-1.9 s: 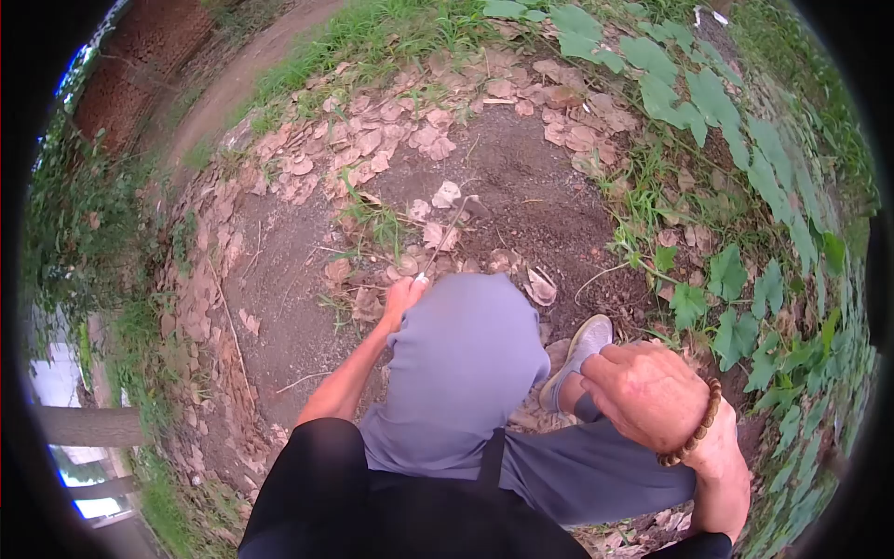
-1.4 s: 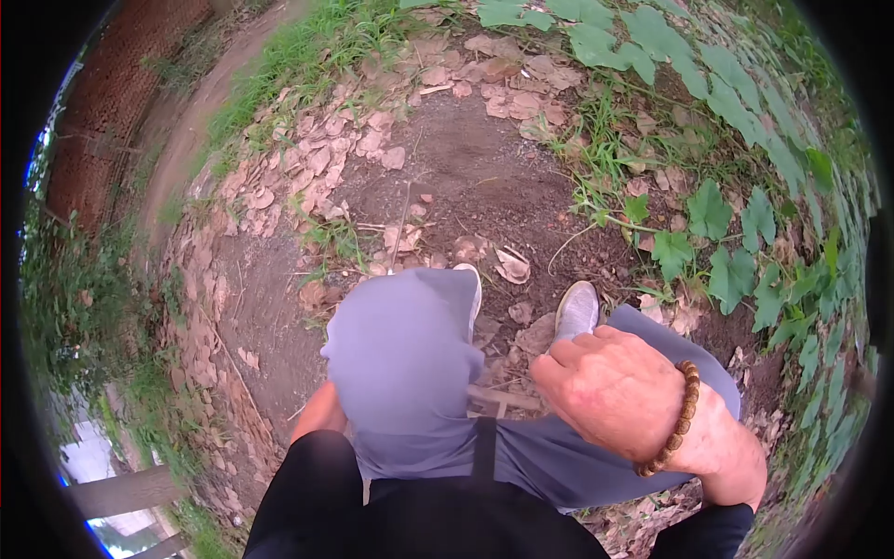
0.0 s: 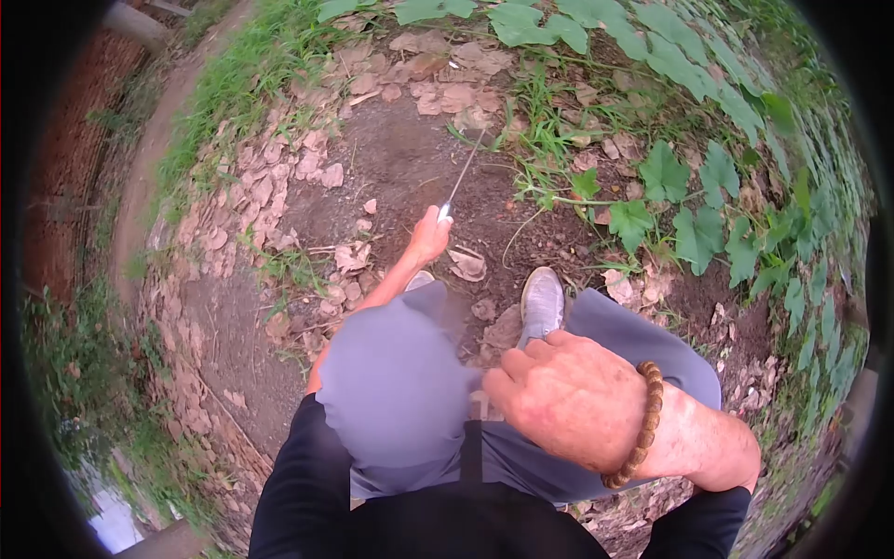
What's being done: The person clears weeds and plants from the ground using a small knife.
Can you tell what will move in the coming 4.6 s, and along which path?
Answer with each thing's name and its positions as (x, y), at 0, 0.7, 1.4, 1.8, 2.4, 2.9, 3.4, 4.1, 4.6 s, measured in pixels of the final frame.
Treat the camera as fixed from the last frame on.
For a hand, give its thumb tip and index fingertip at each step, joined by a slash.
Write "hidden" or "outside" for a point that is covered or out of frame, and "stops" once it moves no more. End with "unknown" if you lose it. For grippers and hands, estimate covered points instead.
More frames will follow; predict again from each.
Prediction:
small metal weeding knife: (457, 187) (463, 182) (464, 194) (454, 178) (463, 223) (467, 196) (469, 175) (466, 180) (469, 221)
left hand: (450, 217)/(439, 219) (456, 213)/(446, 214) (458, 224)/(449, 228) (445, 215)/(438, 218) (453, 254)/(446, 255) (460, 231)/(450, 230) (458, 209)/(449, 209) (456, 213)/(445, 214) (455, 253)/(447, 252)

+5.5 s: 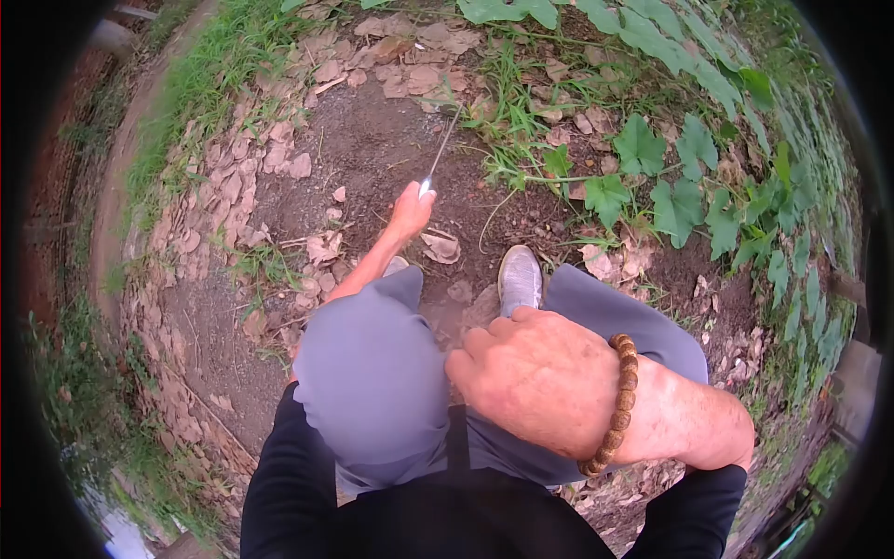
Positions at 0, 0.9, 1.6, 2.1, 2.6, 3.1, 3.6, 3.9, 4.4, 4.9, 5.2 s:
small metal weeding knife: (437, 159) (428, 194) (434, 194) (401, 215) (467, 227) (388, 222) (375, 230) (435, 240) (436, 222) (468, 225) (438, 223)
left hand: (432, 193)/(420, 196) (424, 232)/(414, 232) (426, 224)/(417, 230) (413, 274)/(406, 269) (451, 256)/(447, 256) (379, 278)/(376, 280) (382, 280)/(378, 283) (420, 268)/(414, 270) (410, 260)/(401, 265) (455, 253)/(446, 254) (414, 254)/(406, 250)

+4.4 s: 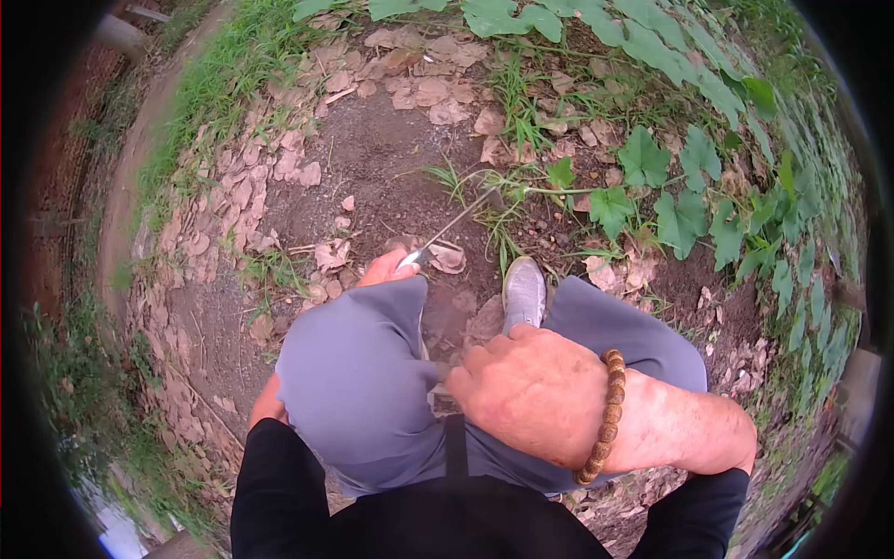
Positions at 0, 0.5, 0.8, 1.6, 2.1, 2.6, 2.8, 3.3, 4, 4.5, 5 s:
small metal weeding knife: (441, 232) (473, 235) (444, 233) (470, 234) (476, 225) (405, 263) (427, 230) (461, 226) (494, 180) (535, 190) (519, 149)
left hand: (416, 269)/(407, 273) (459, 262)/(451, 264) (419, 262)/(412, 259) (449, 260)/(441, 257) (454, 248)/(443, 253) (414, 229)/(413, 244) (427, 223)/(432, 234) (462, 265)/(463, 266) (336, 372)/(328, 294) (380, 376)/(379, 343) (387, 391)/(387, 352)
right hand: (493, 404)/(486, 391) (495, 399)/(484, 385) (486, 400)/(488, 390) (482, 399)/(483, 388) (467, 391)/(465, 372) (421, 258)/(418, 258) (479, 187)/(467, 213) (447, 245)/(450, 267) (505, 206)/(510, 224) (551, 214)/(548, 226) (537, 176)/(530, 190)

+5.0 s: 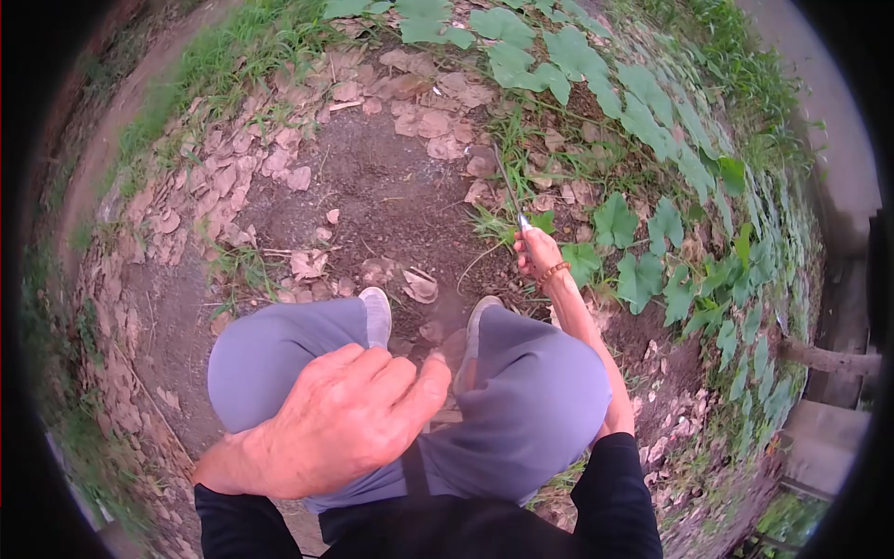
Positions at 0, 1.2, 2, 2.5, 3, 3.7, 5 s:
small metal weeding knife: (514, 198) (514, 219) (517, 225) (515, 227) (514, 206) (531, 244) (521, 229)
left hand: (419, 405)/(434, 369) (354, 342)/(347, 316) (365, 316)/(356, 307) (375, 324)/(365, 306) (356, 330)/(360, 315) (366, 337)/(348, 321) (388, 338)/(373, 321)
right hand: (526, 225)/(516, 237) (524, 238)/(523, 254) (530, 244)/(530, 260) (523, 251)/(528, 265) (523, 233)/(520, 249) (543, 270)/(537, 287) (534, 254)/(536, 268)

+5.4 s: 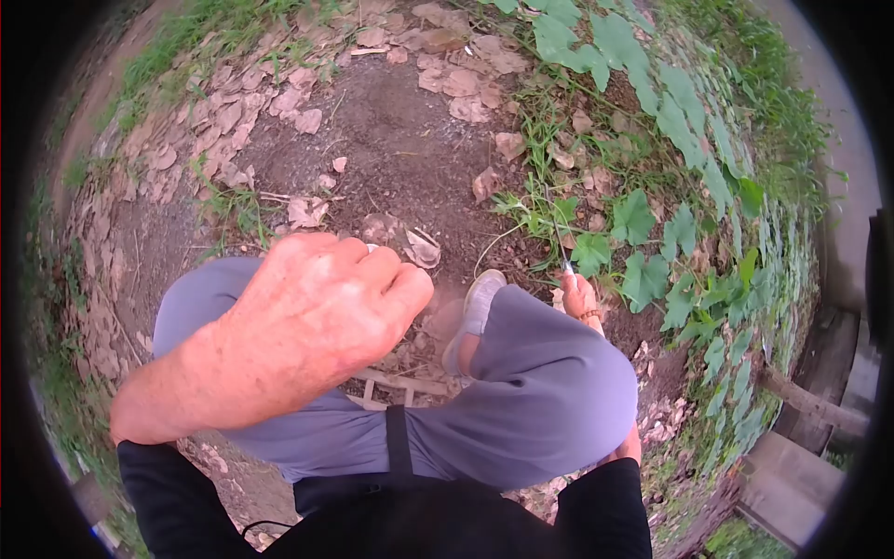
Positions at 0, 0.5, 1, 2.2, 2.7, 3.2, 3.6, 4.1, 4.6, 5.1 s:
small metal weeding knife: (560, 243) (543, 193) (555, 209) (582, 181) (612, 214) (615, 250) (599, 235) (591, 249) (606, 243) (586, 251)
left hand: (394, 320)/(382, 302) (405, 322)/(393, 302) (400, 326)/(386, 309) (400, 324)/(411, 304) (402, 325)/(412, 299) (397, 327)/(416, 301) stops
right hand: (567, 270)/(563, 286) (546, 215)/(547, 230) (564, 240)/(557, 257) (582, 205)/(576, 221) (606, 234)/(592, 243) (615, 268)/(601, 273) (592, 257)/(581, 268) (585, 272)/(573, 285) (598, 251)/(592, 264) (573, 271)/(569, 281)

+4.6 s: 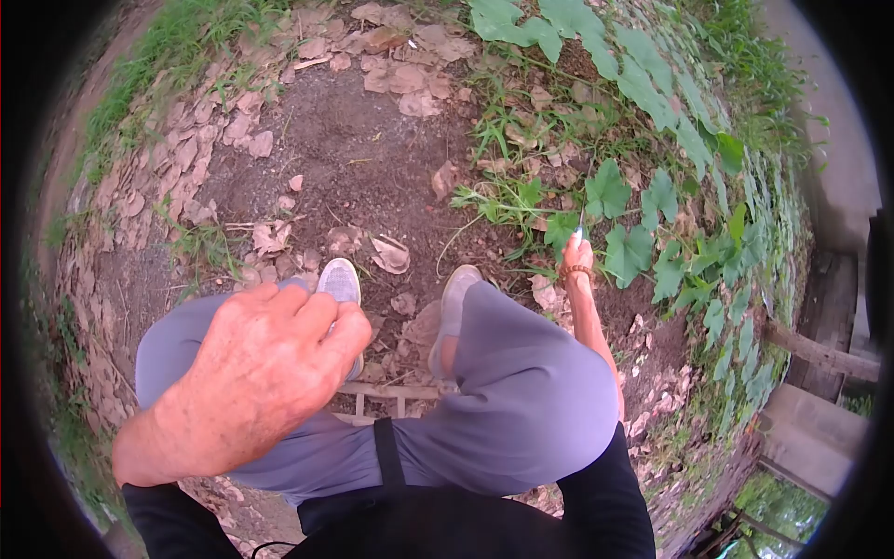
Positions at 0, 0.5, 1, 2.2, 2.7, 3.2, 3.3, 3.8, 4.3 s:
small metal weeding knife: (581, 221) (561, 232) (579, 221) (570, 197) (538, 240) (564, 215) (561, 225) stops
right hand: (574, 230)/(570, 244) (550, 255)/(548, 265) (573, 235)/(564, 248) (560, 216)/(562, 231) (532, 266)/(537, 278) (553, 239)/(543, 250) (555, 248)/(542, 256) (565, 248)/(551, 257) (556, 251)/(544, 268)

